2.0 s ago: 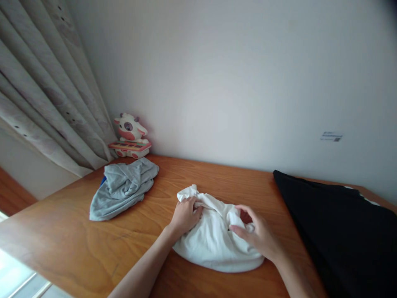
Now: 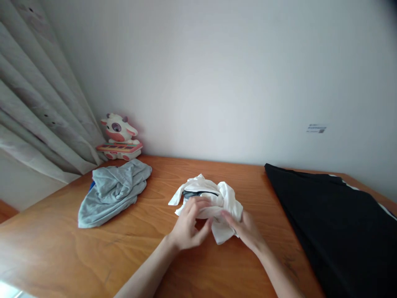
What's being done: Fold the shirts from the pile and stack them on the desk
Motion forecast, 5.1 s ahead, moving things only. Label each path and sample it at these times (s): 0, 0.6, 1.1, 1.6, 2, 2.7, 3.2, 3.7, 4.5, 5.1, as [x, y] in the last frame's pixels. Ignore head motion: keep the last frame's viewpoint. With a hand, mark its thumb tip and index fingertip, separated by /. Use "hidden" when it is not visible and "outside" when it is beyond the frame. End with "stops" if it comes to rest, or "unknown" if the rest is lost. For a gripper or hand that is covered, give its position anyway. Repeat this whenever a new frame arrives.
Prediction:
white T-shirt with dark print: [212, 203] [224, 205] [216, 215] [217, 221] [217, 218] [217, 219] [217, 226] [218, 221] [220, 226] [221, 223]
left hand: [210, 221]/[210, 205] [199, 206]/[199, 204] [152, 180]/[154, 184] [178, 190]/[174, 195] [154, 188]/[151, 188] [182, 193]/[183, 195] [200, 219]/[200, 214] [191, 204]/[198, 203] [202, 220]/[202, 218] [196, 203]/[199, 199]
right hand: [225, 209]/[221, 208] [244, 201]/[248, 197] [262, 204]/[263, 199] [247, 208]/[250, 211] [271, 197]/[271, 196] [262, 200]/[260, 197] [239, 220]/[242, 209] [259, 199]/[257, 198] [270, 206]/[274, 215] [269, 202]/[268, 201]

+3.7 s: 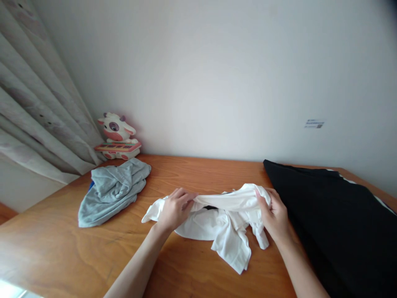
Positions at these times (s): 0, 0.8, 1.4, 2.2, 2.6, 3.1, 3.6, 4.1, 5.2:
white T-shirt with dark print: [217, 217] [219, 221] [220, 219] [226, 224] [226, 252] [226, 203] [224, 205] [223, 212] [206, 231]
left hand: [190, 201]/[197, 199] [202, 216]/[201, 214] [195, 200]/[197, 195] [182, 218]/[187, 222] outside/[155, 290] [210, 181]/[210, 179] unknown
right hand: [257, 194]/[255, 193] [267, 201]/[272, 209] [266, 197]/[265, 196] [285, 233]/[277, 234] outside [247, 201]/[244, 190] [268, 224]/[266, 227] [278, 251]/[276, 251] [263, 199]/[263, 204]

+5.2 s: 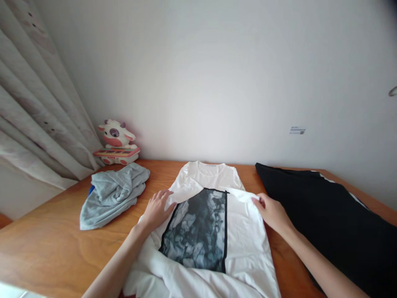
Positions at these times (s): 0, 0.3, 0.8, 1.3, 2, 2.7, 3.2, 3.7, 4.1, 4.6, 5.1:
white T-shirt with dark print: [203, 230] [202, 232] [211, 222] [207, 238] [206, 233] [208, 234] [205, 231] [212, 228] [211, 231] [209, 230] [212, 223]
left hand: [174, 203]/[174, 196] [161, 260]/[164, 235] [154, 228]/[163, 223] [159, 256]/[161, 246] [155, 188]/[155, 192] [151, 199]/[151, 189] [157, 200]/[158, 181] [172, 210]/[180, 206] [178, 220]/[183, 206] [176, 208]/[178, 207] [179, 177]/[183, 175]
right hand: [254, 198]/[255, 203] [262, 256]/[256, 236] [273, 235]/[279, 240] [287, 269]/[289, 267] [261, 198]/[268, 200] [272, 203]/[286, 200] [211, 200]/[211, 194] [190, 200]/[196, 198] [195, 195]/[198, 198] [197, 194]/[198, 194] [199, 199]/[195, 195]

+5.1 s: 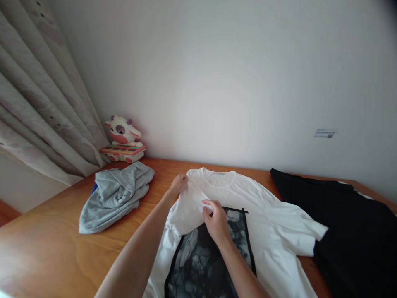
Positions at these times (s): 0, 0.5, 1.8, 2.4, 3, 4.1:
white T-shirt with dark print: [220, 236] [221, 237] [230, 257] [232, 252] [236, 249] [236, 254]
left hand: [185, 179]/[189, 177] [188, 180]/[187, 180] [163, 218]/[166, 214] [190, 207]/[193, 201] [206, 199]/[200, 187] [213, 198]/[202, 185]
right hand: [207, 208]/[202, 202] [207, 208]/[203, 204] [210, 210]/[209, 206] [186, 239]/[185, 228] [186, 241]/[177, 237] [192, 234]/[197, 245]

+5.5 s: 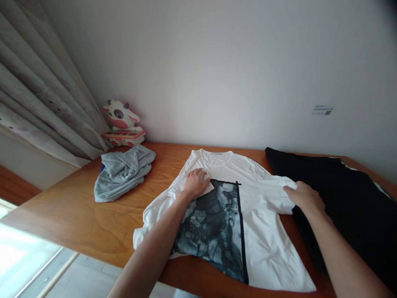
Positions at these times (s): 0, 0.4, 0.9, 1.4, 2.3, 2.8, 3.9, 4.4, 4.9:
white T-shirt with dark print: [217, 217] [214, 217] [214, 214] [213, 212] [211, 202] [213, 201] [212, 191] [212, 221] [223, 203]
left hand: [209, 178]/[207, 174] [207, 177]/[207, 171] [239, 175]/[239, 171] [206, 166]/[209, 162] [182, 167]/[179, 170] [156, 231]/[159, 225] [159, 197]/[165, 195] [106, 252]/[109, 251] unknown
right hand: [282, 184]/[289, 185] [242, 194]/[246, 180] [254, 208]/[245, 208] [255, 197]/[248, 192] [252, 171]/[249, 171] [276, 247]/[273, 232] [262, 208]/[266, 210] unknown

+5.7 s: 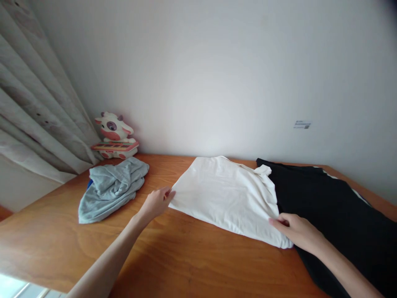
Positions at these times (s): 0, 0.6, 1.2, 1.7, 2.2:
white T-shirt with dark print: [230, 197] [213, 222] [211, 221] [208, 236] [205, 241]
left hand: [174, 192]/[169, 200] [162, 213]/[157, 207] [141, 216]/[142, 218] [130, 243]/[138, 233] [123, 259]/[126, 252]
right hand: [267, 217]/[280, 230] [259, 236]/[269, 239] [266, 238]/[280, 249] [280, 247]/[277, 237] unknown

